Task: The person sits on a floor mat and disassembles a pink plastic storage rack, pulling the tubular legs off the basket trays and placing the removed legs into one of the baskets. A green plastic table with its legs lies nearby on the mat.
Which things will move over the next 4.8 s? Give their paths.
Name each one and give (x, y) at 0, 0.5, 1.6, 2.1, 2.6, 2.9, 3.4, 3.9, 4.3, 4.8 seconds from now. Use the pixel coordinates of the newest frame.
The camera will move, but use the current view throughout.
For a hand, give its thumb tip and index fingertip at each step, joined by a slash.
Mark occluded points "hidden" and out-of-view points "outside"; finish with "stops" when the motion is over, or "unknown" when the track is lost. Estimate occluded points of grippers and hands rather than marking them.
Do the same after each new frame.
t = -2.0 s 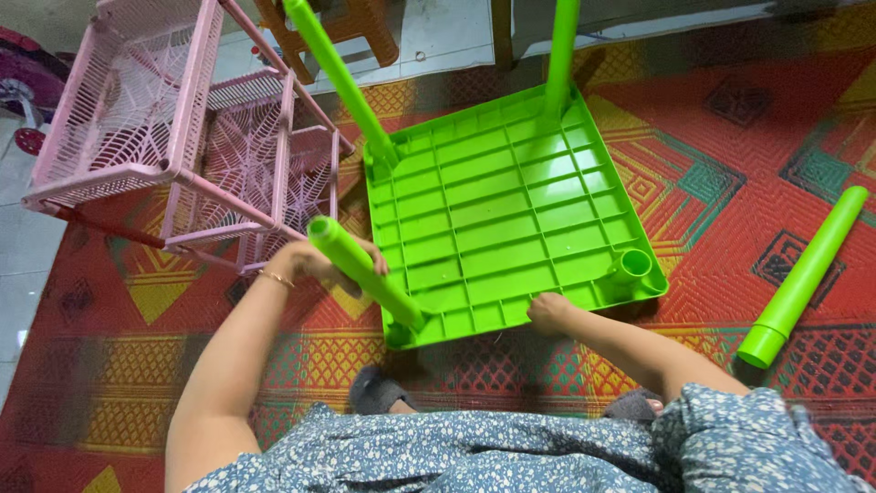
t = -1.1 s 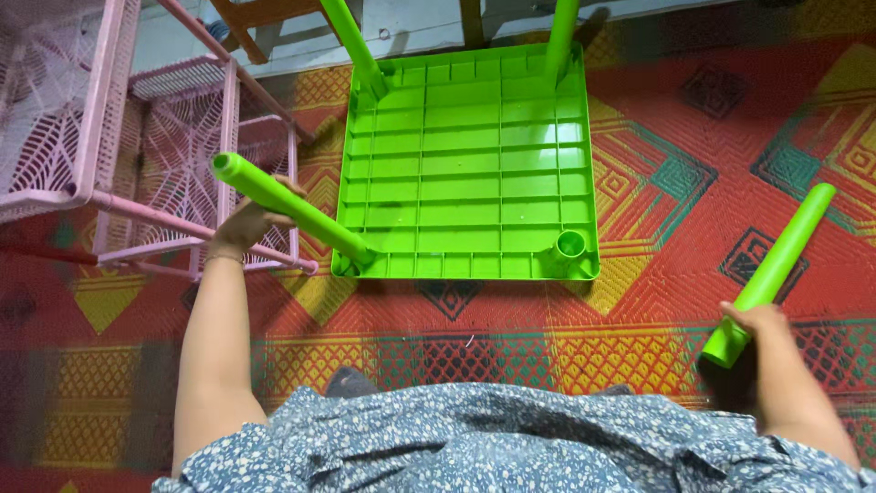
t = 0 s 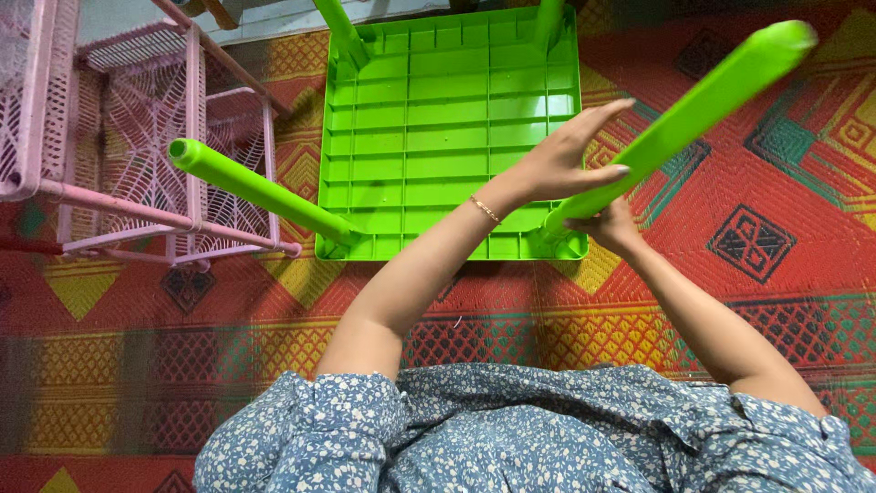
green plastic table: (449, 140) (443, 133) (432, 103) (444, 138) (478, 151) (581, 150) (752, 124) (773, 121) (772, 126) (606, 148)
green table leg: (671, 134) (607, 173) (579, 179) (597, 186) (666, 179) (813, 186) outside outside outside hidden
pink plastic storage rack: (137, 137) (137, 137) (137, 137) (137, 137) (137, 137) (137, 137) (137, 137) (137, 137) (137, 137) (93, 145)
pink basket tray: (27, 96) (27, 96) (27, 96) (27, 96) (27, 96) (27, 96) (27, 96) (27, 96) (27, 96) outside
pink tube leg: (171, 11) (171, 11) (171, 11) (171, 11) (171, 11) (171, 11) (171, 11) (171, 11) (171, 11) outside
red tube leg: (30, 245) (30, 245) (30, 245) (30, 245) (30, 245) (30, 245) (30, 245) (30, 245) (30, 245) outside
left hand: (622, 176)/(630, 99) (709, 118)/(684, 116) (674, 165)/(648, 156) (426, 124)/(414, 104) (278, 121)/(229, 121) (455, 143)/(400, 103) (675, 139)/(712, 66) (551, 103)/(532, 23) (83, 156)/outside (81, 156)/(76, 166)
right hand: (561, 220)/(573, 191) (553, 231)/(547, 186) (588, 170)/(624, 140) (551, 223)/(559, 204) (596, 206)/(613, 185) (725, 197)/(743, 195) (776, 179)/(828, 141) (681, 122)/(775, 74) (717, 113)/(841, 72) (639, 139)/(675, 107)

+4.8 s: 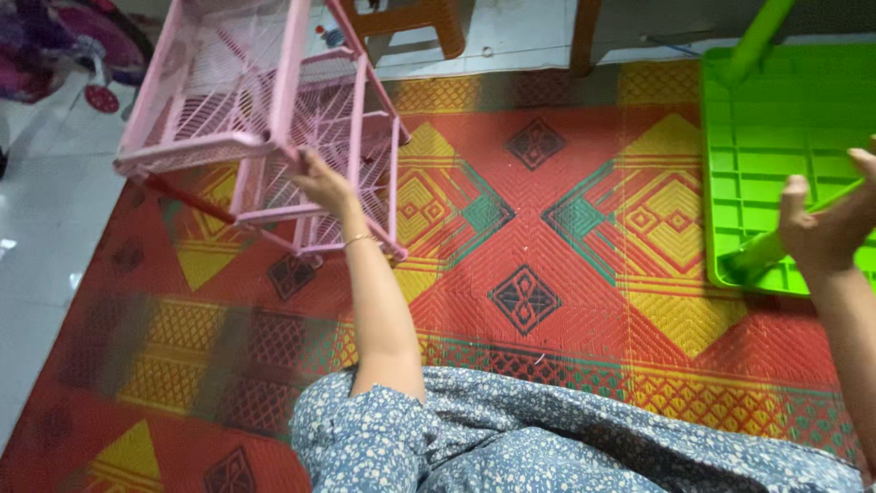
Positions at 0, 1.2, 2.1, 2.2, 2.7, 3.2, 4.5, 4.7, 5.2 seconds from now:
pink plastic storage rack: (281, 144) (441, 153) (442, 148) (439, 150) (463, 145) (552, 127) (580, 117) (581, 112) (592, 104)
pink basket tray: (219, 75) (411, 52) (415, 53) (416, 59) (443, 43) (560, 2) outside outside outside
red tube leg: (189, 200) (361, 221) (372, 228) (367, 227) (385, 216) (452, 174) (495, 158) (505, 157) (577, 163)
left hand: (302, 142)/(290, 151) (571, 142)/(565, 124) (571, 173)/(532, 128) (507, 176)/(487, 178) (368, 124)/(361, 91) (446, 82)/(451, 39) (463, 154)/(479, 95) (463, 154)/(490, 94) (446, 135)/(470, 106)
right hand: (806, 187)/(857, 157) (522, 201)/(528, 194) (566, 193)/(557, 171) (580, 172)/(567, 147) (620, 92)/(591, 100) (743, 85)/(702, 92) (736, 87)/(797, 68) (624, 137)/(664, 122) (518, 125)/(588, 89)

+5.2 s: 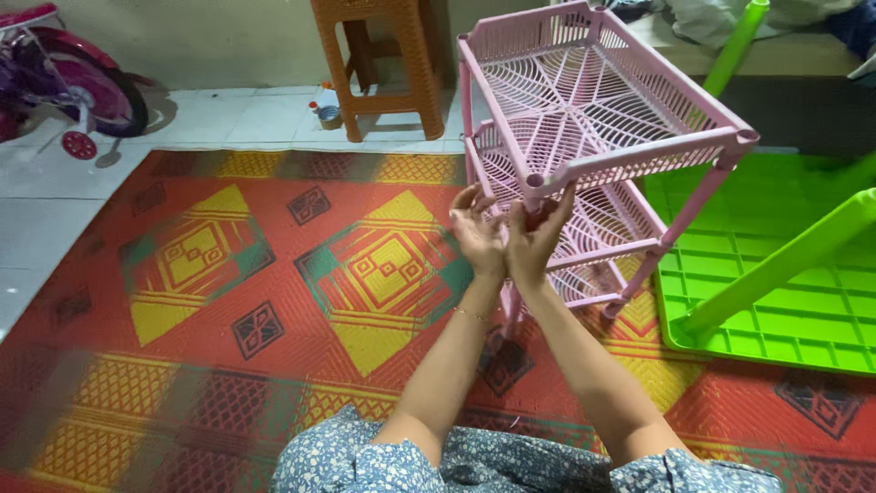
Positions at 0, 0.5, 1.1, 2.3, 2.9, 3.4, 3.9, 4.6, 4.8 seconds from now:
pink plastic storage rack: (575, 192) (565, 181) (578, 206) (594, 216) (580, 220) (577, 202) (569, 203) (558, 193) (556, 203)
pink basket tray: (582, 107) (588, 103) (607, 120) (631, 125) (618, 124) (618, 103) (610, 104) (601, 92) (589, 106)
pink tube leg: (467, 99) (448, 136) hidden (509, 241) (504, 249) (519, 247) (581, 260) (594, 265) (584, 270)
pink tube leg: hidden hidden hidden (474, 134) (464, 138) (453, 126) (449, 143) hidden hidden
red tube leg: (566, 239) (631, 247) (694, 255) (756, 196) (755, 185) (737, 163) (721, 123) hidden hidden
left hand: (449, 209)/(470, 186) (400, 173)/(398, 163) (457, 168)/(460, 161) (518, 213)/(506, 192) (448, 192)/(465, 186) (509, 188)/(518, 193) (456, 158)/(441, 132) (445, 125)/(447, 110) (439, 137)/(434, 118)
right hand: (514, 204)/(572, 180) (660, 198)/(668, 176) (764, 198)/(752, 201) (773, 165)/(837, 165) (669, 210)/(770, 183) (607, 215)/(649, 234) (605, 222)/(637, 214) (612, 205)/(612, 202) (600, 210)/(605, 200)

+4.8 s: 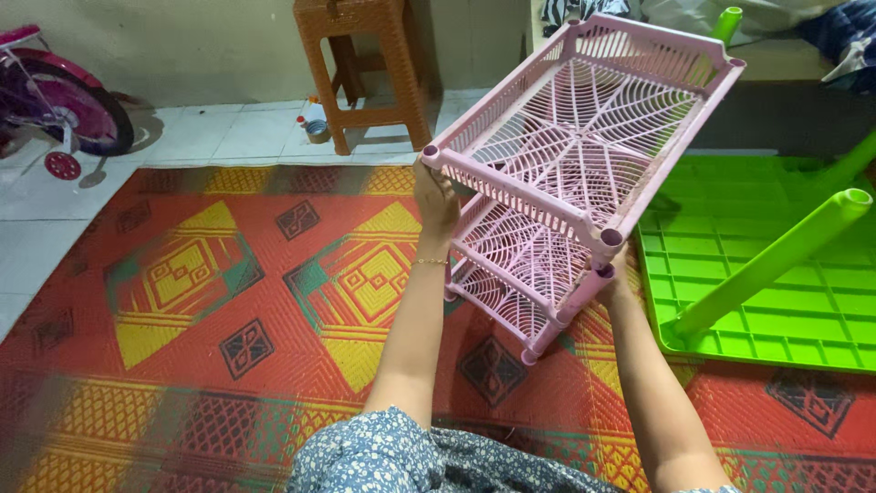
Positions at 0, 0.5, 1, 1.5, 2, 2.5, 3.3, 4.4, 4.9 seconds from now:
pink plastic storage rack: (554, 233) (548, 235) (527, 242) (527, 242) (527, 242) (527, 242) (527, 242) (543, 238) (548, 249)
pink basket tray: (582, 134) (568, 136) (578, 95) (379, 108) (361, 253) (364, 291) (360, 303) stops
pink tube leg: (583, 293) (571, 294) (571, 294) (571, 294) (571, 294) (585, 283) (616, 260) (587, 258) (342, 242)
left hand: (436, 165)/(430, 147) (427, 165)/(425, 150) (417, 158)/(422, 146) (271, 194)/(265, 181) (316, 281)/(297, 277) (366, 329)/(365, 341) (447, 239)/(426, 218) (564, 283)/(557, 239) (359, 242)/(345, 238)
right hand: (595, 231)/(599, 220) (634, 211)/(667, 212) (637, 174)/(665, 117) (527, 224)/(520, 184) (541, 276)/(537, 232) (560, 284)/(559, 239) (619, 226)/(671, 198) (577, 227)/(575, 238) (518, 278)/(519, 264)

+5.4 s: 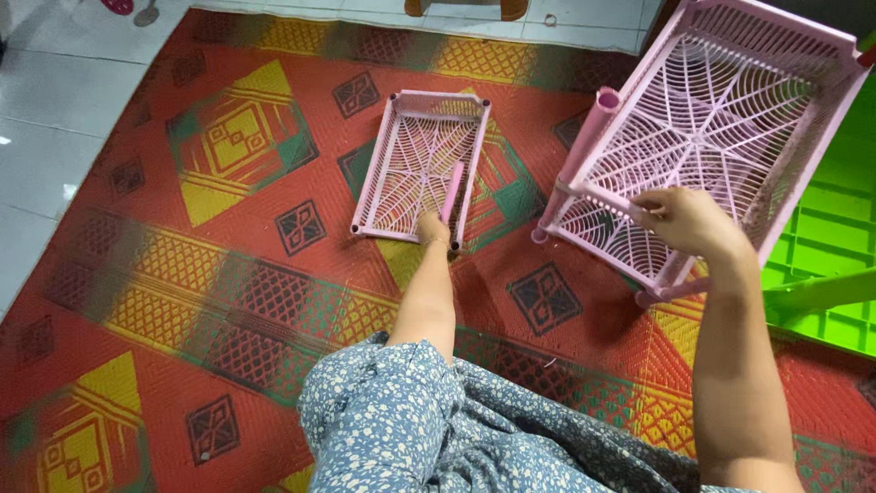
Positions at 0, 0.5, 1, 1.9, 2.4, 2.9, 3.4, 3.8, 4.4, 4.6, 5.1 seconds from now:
pink plastic storage rack: (698, 144) (709, 140) (705, 142) (695, 148) (698, 154) (701, 149) (701, 139) (687, 127) (652, 131) (636, 145) (621, 138)
pink tube leg: (452, 192) (435, 206) stops
pink tube leg: (587, 137) (587, 137) (599, 144) (445, 106) (453, 198) (440, 200) stops
left hand: (445, 211)/(442, 208) (505, 157)/(500, 137) (593, 169)/(619, 137) (458, 91)/(443, 95) (464, 205)/(453, 200) (511, 197)/(510, 202) (631, 216)/(635, 223) (656, 198)/(636, 200) (534, 109)/(537, 124) (513, 117)/(528, 122) (512, 123)/(498, 91)
right hand: (634, 218)/(631, 201) (634, 234)/(630, 218) (639, 234)/(629, 222) (639, 231)/(630, 224) (644, 239)/(635, 231) (630, 232)/(620, 217) (618, 208)/(612, 187) (724, 142)/(721, 128) outside (844, 153)/(849, 163) (797, 153)/(788, 182)

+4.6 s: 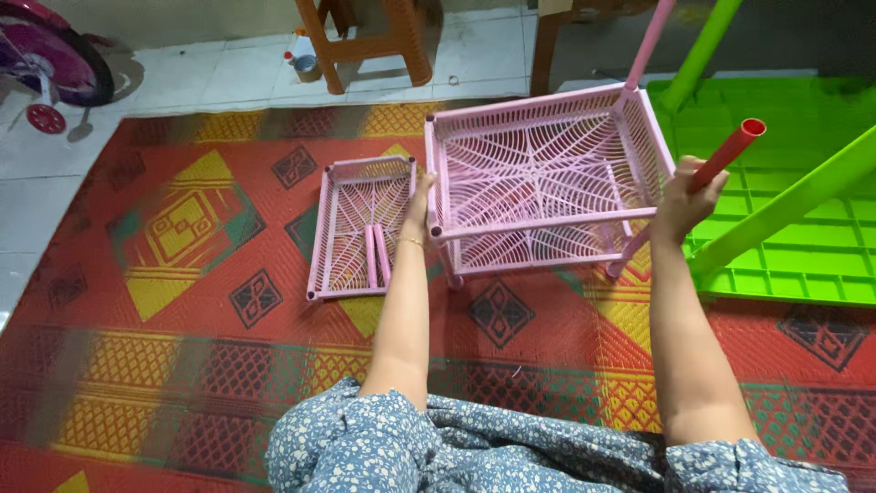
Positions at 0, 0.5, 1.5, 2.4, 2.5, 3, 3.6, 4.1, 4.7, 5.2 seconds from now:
pink plastic storage rack: (537, 171) (524, 168) (529, 175) (540, 173) (540, 173) (540, 173) (538, 169) (537, 167) (506, 164) (499, 176)
red tube leg: (720, 160) (687, 175) (693, 180) (430, 98) (350, 115) (410, 250) hidden hidden (401, 234) (401, 234)
left hand: (432, 168)/(448, 170) (434, 174)/(416, 150) (434, 182)/(416, 156) (445, 146)/(440, 131) (382, 161)/(376, 156) (405, 264)/(404, 264) (425, 224)/(422, 238) (452, 177)/(445, 163) (464, 181)/(414, 153) (450, 200)/(413, 160)
right hand: (695, 146)/(703, 153) (663, 153)/(664, 177) (654, 195)/(669, 204) (545, 187)/(574, 139) (529, 212)/(559, 153) (533, 224)/(552, 171) (658, 167)/(663, 153) (637, 199)/(650, 160) (645, 143)/(669, 150) (608, 154)/(621, 172)

